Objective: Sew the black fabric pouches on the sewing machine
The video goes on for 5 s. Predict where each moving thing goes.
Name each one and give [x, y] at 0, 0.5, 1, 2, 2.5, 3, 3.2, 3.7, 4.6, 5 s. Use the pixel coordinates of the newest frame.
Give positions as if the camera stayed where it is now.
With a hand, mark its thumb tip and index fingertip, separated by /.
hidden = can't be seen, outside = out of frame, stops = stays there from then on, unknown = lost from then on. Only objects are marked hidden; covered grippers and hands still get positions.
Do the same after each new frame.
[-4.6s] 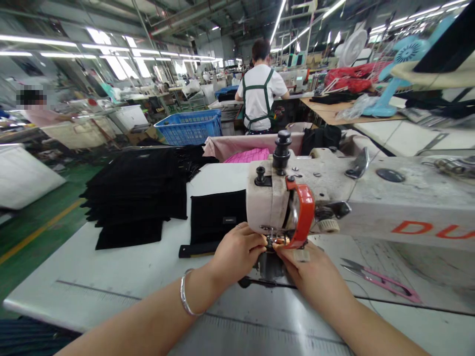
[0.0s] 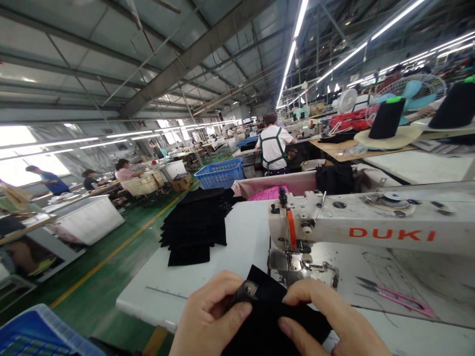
black zippered fabric pouch: [263, 321] [267, 318] [235, 328] [254, 286] [256, 288] [255, 284] [254, 283] [255, 281] stops
left hand: [251, 302]/[256, 302] [256, 317]/[260, 314] [266, 291]/[265, 294] [287, 275]/[294, 269] [285, 272]/[295, 268] [286, 273]/[296, 269] [285, 273]/[295, 269] [274, 309]/[293, 290] [285, 323]/[304, 314] [294, 324]/[309, 316]

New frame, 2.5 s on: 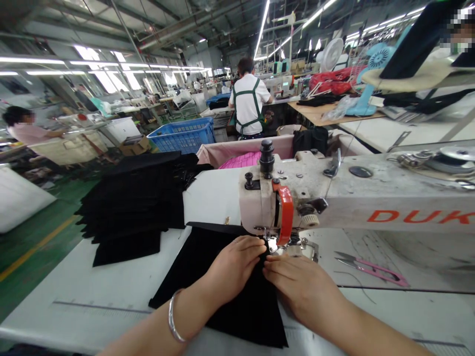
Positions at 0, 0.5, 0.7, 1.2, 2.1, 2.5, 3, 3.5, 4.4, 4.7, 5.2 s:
black zippered fabric pouch: [221, 282] [220, 276] [219, 276] [220, 276] [219, 275] [220, 272] [221, 252] [223, 251] [222, 234] [221, 221] [219, 214]
left hand: [258, 255]/[270, 249] [259, 256]/[271, 250] [258, 257]/[270, 250] [243, 306]/[268, 282] [256, 322]/[279, 306] [268, 327]/[286, 310] [258, 288]/[275, 278] [264, 305]/[278, 302] [261, 279]/[271, 279] [262, 255]/[268, 257] [261, 237]/[264, 237]
right hand: [277, 278]/[258, 275] [277, 277]/[261, 278] [274, 280]/[258, 281] [293, 253]/[290, 251] [289, 344]/[285, 348] [289, 341]/[283, 351] [282, 310]/[268, 308] [289, 326]/[274, 320] [281, 301]/[268, 286] [278, 282]/[268, 267] [278, 272]/[269, 265]

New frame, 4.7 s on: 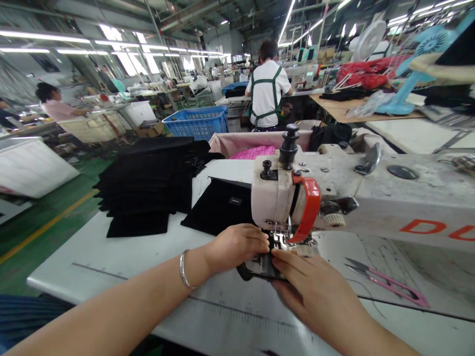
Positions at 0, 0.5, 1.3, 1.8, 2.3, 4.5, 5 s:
black zippered fabric pouch: [228, 211] [227, 204] [236, 309] [232, 311] [235, 293] [233, 287] [234, 248]
left hand: [266, 250]/[273, 253] [266, 232]/[269, 232] [250, 262]/[269, 246] [262, 264]/[270, 260] [205, 268]/[194, 251] outside [261, 335]/[273, 335]
right hand: [281, 279]/[272, 263] [281, 269]/[272, 260] [286, 276]/[269, 260] [273, 292]/[265, 262] [285, 291]/[273, 283] unknown

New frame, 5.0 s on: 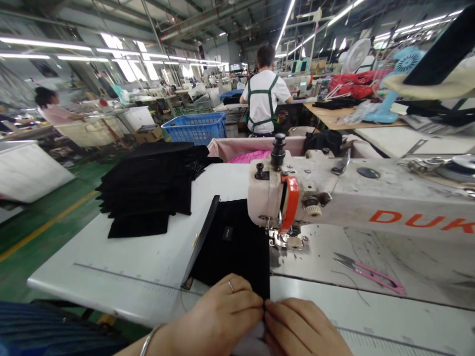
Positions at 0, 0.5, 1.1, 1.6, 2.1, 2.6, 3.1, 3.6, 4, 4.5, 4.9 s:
black zippered fabric pouch: [232, 245] [235, 220] [237, 199] [236, 197] [216, 221] [225, 296] [225, 281] [223, 276] [223, 258] [226, 227] [228, 211]
left hand: [257, 323]/[268, 324] [258, 274]/[266, 277] [261, 233]/[267, 239] [259, 229]/[264, 237] [248, 239]/[256, 235] [250, 267]/[271, 256] [263, 274]/[274, 258] [275, 332]/[277, 298] [266, 307]/[275, 281] [264, 261]/[271, 250] [256, 248]/[260, 245]
right hand: [274, 324]/[263, 313] [274, 287]/[264, 276] [277, 257]/[269, 245] [284, 253]/[276, 249] [291, 252]/[288, 254] [282, 271]/[269, 269] [284, 281]/[277, 290] [297, 311]/[306, 328] [288, 278]/[269, 276] [288, 265]/[270, 253] [290, 248]/[288, 250]

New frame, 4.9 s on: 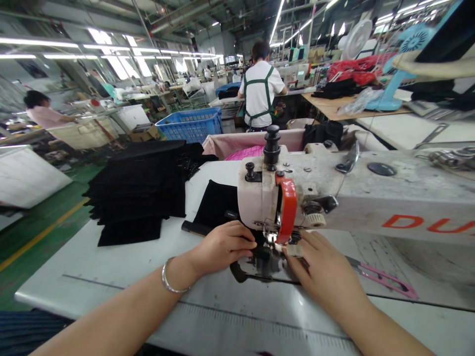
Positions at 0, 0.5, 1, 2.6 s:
black zippered fabric pouch: [223, 213] [224, 221] [223, 221] [214, 218]
left hand: [254, 252]/[258, 248] [263, 255]/[267, 254] [262, 254]/[267, 254] [255, 243]/[261, 244]
right hand: [290, 251]/[288, 253] [281, 262]/[276, 256] [278, 261]/[269, 257] [276, 250]/[268, 251]

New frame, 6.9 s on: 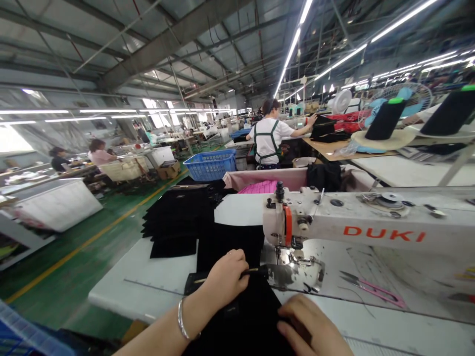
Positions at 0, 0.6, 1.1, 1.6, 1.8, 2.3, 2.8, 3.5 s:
black zippered fabric pouch: [237, 302] [251, 325] [256, 327] [257, 326] [225, 324] [216, 305] [236, 274] [244, 281]
left hand: [247, 277]/[248, 276] [251, 303]/[253, 298] [252, 311]/[253, 304] [249, 307]/[249, 307] [238, 282]/[243, 284] [248, 263]/[255, 266] unknown
right hand: [283, 320]/[281, 312] [281, 321]/[282, 320] [286, 325]/[288, 336] [281, 321]/[276, 320] [267, 329]/[269, 323] unknown

